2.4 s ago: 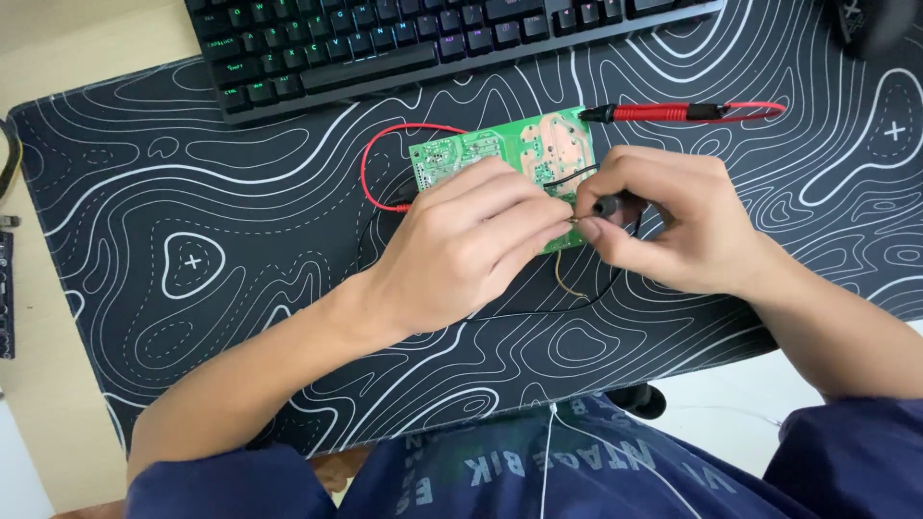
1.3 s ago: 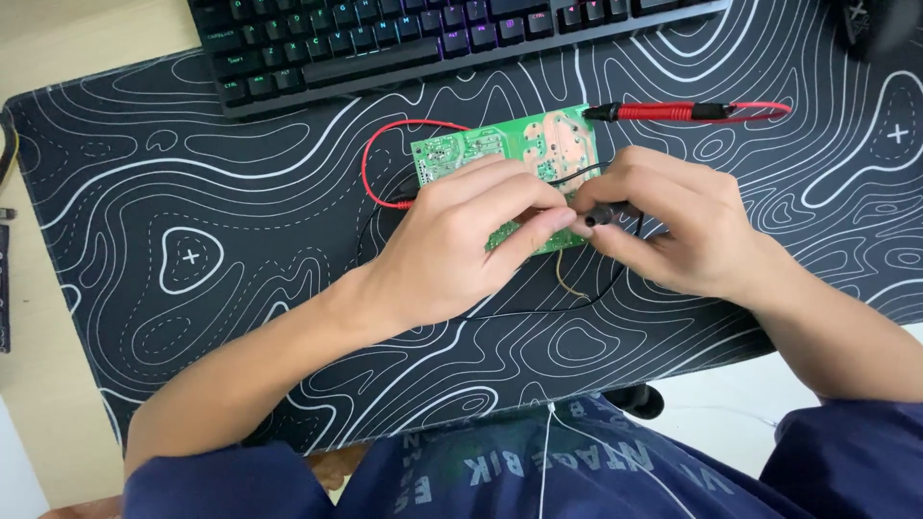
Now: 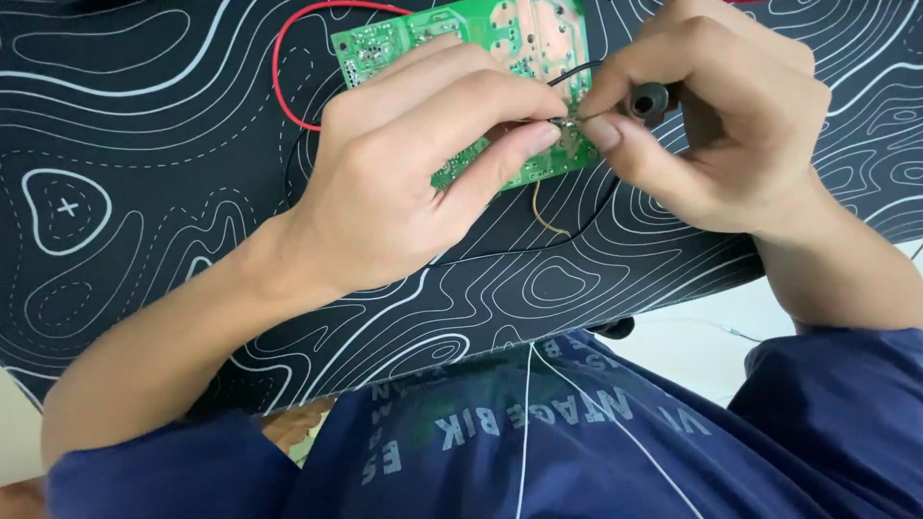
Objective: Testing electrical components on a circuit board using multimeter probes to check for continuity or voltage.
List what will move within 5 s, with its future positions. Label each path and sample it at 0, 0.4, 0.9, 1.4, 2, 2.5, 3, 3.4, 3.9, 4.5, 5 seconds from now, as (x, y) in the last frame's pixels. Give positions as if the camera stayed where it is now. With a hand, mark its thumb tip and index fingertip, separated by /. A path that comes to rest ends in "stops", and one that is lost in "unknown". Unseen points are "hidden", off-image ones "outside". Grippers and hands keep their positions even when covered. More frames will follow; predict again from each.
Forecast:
small black diode with wire leads: (560, 123) (561, 120) (560, 119) (566, 125) (566, 117) (567, 120) (541, 88) (557, 100) (552, 108) (551, 100) (551, 109)
black multimeter probe: (652, 101) (651, 106) (639, 113) (649, 112) (653, 102) (645, 104) (660, 99) (652, 99) (590, 110) (583, 116) (579, 132)
left hand: (553, 121)/(548, 117) (556, 119)/(546, 117) (552, 105)/(515, 133) (553, 109)/(523, 140) (550, 101)/(510, 148) (546, 106)/(525, 135) (525, 67)/(486, 115) (561, 104)/(540, 114) (557, 113)/(533, 135) (552, 118)/(514, 138) (519, 110)/(511, 138)
right hand: (590, 104)/(596, 98) (586, 99)/(595, 98) (581, 91)/(597, 104) (589, 101)/(604, 113) (584, 91)/(598, 99) (591, 95)/(601, 111) (588, 100)/(598, 99) (558, 109)/(565, 86) (562, 115)/(544, 104) (574, 110)/(554, 97) (580, 118)/(553, 110)

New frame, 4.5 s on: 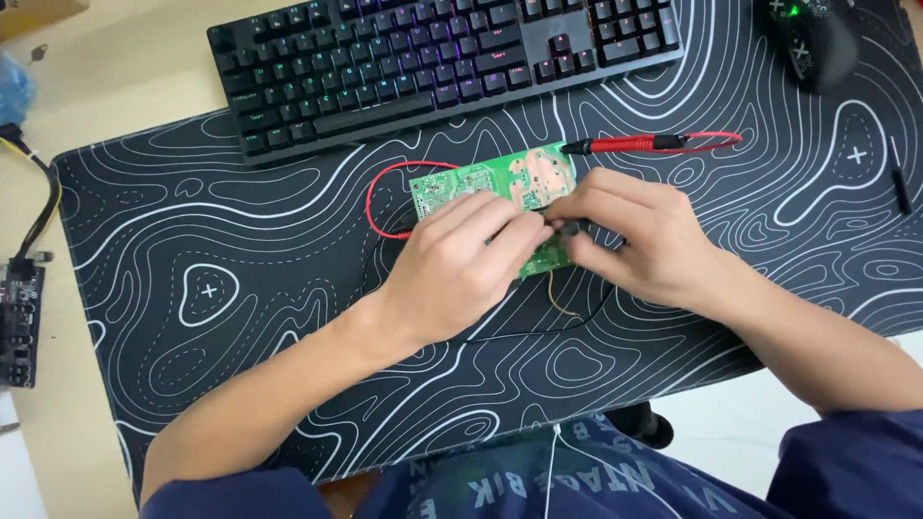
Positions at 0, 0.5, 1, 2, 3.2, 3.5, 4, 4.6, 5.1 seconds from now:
small black diode with wire leads: (548, 218) (548, 223) (543, 220) (547, 215) (577, 221) (570, 216) (557, 206) (560, 218) (575, 238)
black multimeter probe: (573, 228) (571, 238) (564, 224) (571, 239) (649, 244) (642, 232) (595, 264) (598, 244) (627, 224)
left hand: (548, 228)/(524, 240) (524, 223)/(522, 240) (541, 226)/(519, 239) (538, 223)/(540, 244) (571, 234)/(574, 235) (569, 231)/(564, 220) (563, 210)/(546, 209) (564, 228)/(552, 214) (577, 271)/(566, 265)
right hand: (566, 224)/(551, 216) (571, 229)/(552, 224) (568, 221)/(553, 214) (559, 227)/(554, 221) (583, 225)/(591, 221) (583, 214)/(587, 213) (557, 242)/(562, 252) (560, 234)/(573, 241) (571, 229)/(579, 237)

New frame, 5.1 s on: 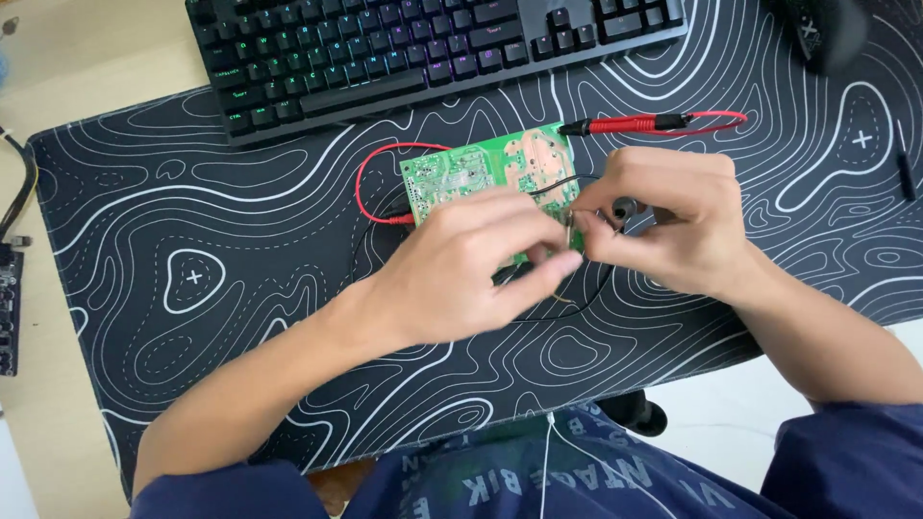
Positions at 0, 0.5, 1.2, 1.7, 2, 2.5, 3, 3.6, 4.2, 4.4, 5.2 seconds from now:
small black diode with wire leads: (571, 223) (555, 214) (563, 218) (574, 238) (561, 223) (566, 215) (556, 215) (564, 214) stops
black multimeter probe: (626, 209) (608, 239) (610, 224) (633, 209) (613, 224) (620, 212) (640, 194) (660, 189) stops
left hand: (573, 258)/(562, 252) (549, 207)/(549, 203) (565, 219)/(548, 212) (583, 267)/(553, 249) (559, 211)/(547, 209) (558, 206)/(559, 199) (562, 228)/(550, 224) (563, 224)/(549, 226) (560, 214)/(553, 219) stops
right hand: (568, 214)/(576, 222) (561, 235)/(574, 250) (568, 234)/(583, 249) (585, 226)/(592, 243) (572, 236)/(586, 255) (568, 220)/(593, 242) (571, 200)/(575, 217) (579, 200)/(579, 197) (581, 196)/(586, 201) stops

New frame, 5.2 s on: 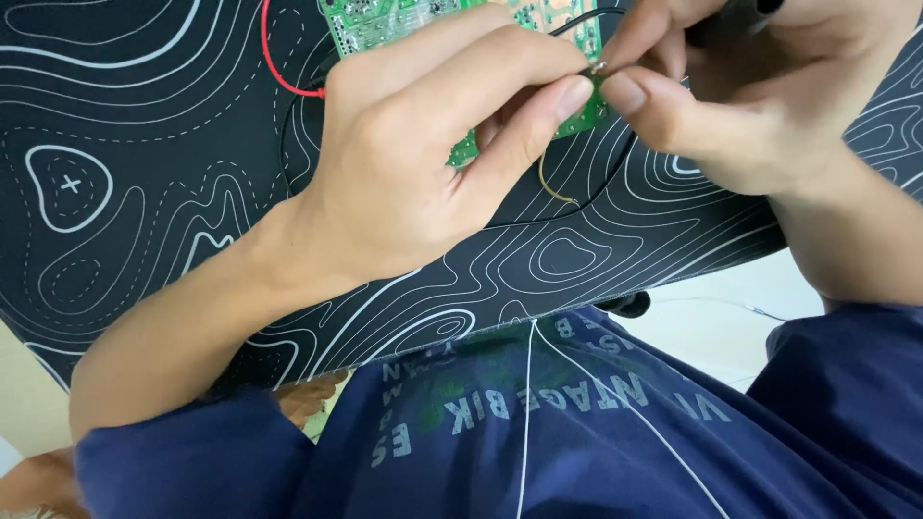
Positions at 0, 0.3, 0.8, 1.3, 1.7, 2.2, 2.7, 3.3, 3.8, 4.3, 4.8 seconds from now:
small black diode with wire leads: (590, 71) (589, 69) (596, 78) (586, 62) (576, 55) outside outside outside (535, 28) (537, 11) (547, 15)
black multimeter probe: (736, 19) (709, 21) (716, 27) (788, 61) (741, 35) outside outside outside (764, 58) (762, 61) (786, 67)
red multimeter probe: hidden hidden hidden hidden hidden hidden outside outside (753, 7) (764, 11) (780, 15)
left hand: (571, 81)/(572, 81) (575, 77)/(571, 84) (580, 84)/(582, 111) (572, 71)/(579, 99) (563, 62)/(562, 98) (505, 4)/(528, 7) outside (473, 13)/outside (517, 44)/(553, 26) (522, 39)/(559, 10) (530, 45)/(578, 13)
right hand: (604, 55)/(620, 51) (593, 54)/(615, 40) (601, 56)/(629, 57) (856, 90)/(727, 42) (830, 46)/(769, 6) (695, 82)/(698, 59) outside outside (643, 30)/outside (648, 30)/outside (665, 34)/outside

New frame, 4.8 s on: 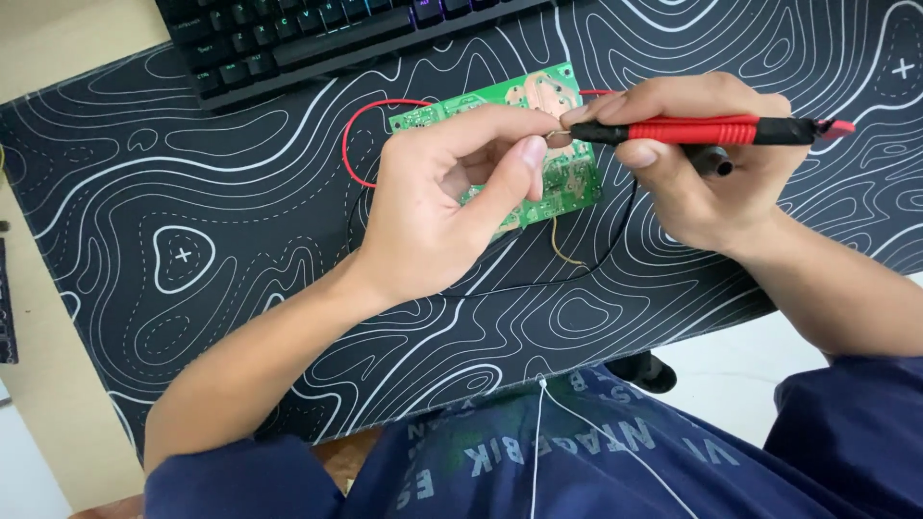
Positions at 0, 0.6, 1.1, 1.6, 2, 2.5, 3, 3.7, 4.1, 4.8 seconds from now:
black multimeter probe: (710, 160) (704, 161) (691, 151) (698, 117) (695, 109) (692, 162) (693, 165) (709, 172) (696, 161) (704, 136)
red multimeter probe: (692, 131) (687, 131) (674, 123) (672, 92) (668, 90) (676, 132) (672, 135) (689, 138) (674, 129) (671, 104)
right hand: (626, 142)/(620, 108) (620, 138)/(620, 109) (609, 134)/(604, 106) (612, 118)/(583, 100) (617, 120)/(582, 104) (613, 139)/(608, 109) (609, 143)/(604, 112) (625, 143)/(613, 112) (612, 141)/(605, 107) (620, 132)/(589, 110)

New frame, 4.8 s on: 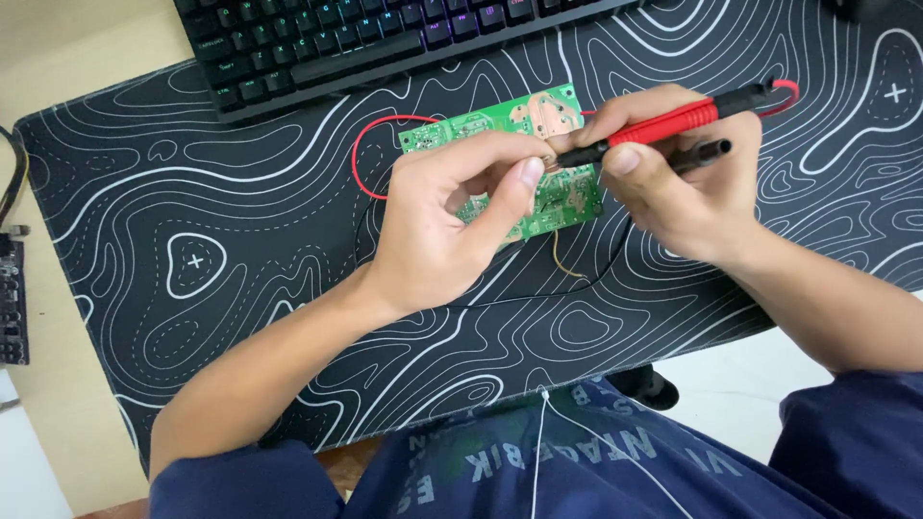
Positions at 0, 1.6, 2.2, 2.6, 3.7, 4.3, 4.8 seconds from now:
small black diode with wire leads: (544, 160) (492, 126) (496, 134) (499, 140) (545, 172) (533, 170) (531, 163)
black multimeter probe: (695, 156) hidden hidden (662, 154) (618, 177) (593, 182) (593, 172)
red multimeter probe: (663, 125) hidden hidden hidden hidden (627, 88) (627, 88)
left hand: (534, 170)/(557, 160) (491, 135)/(493, 131) (494, 135)/(484, 169) (500, 147)/(490, 166) (538, 168)/(541, 162) (526, 176)/(525, 190) (522, 175)/(527, 164)

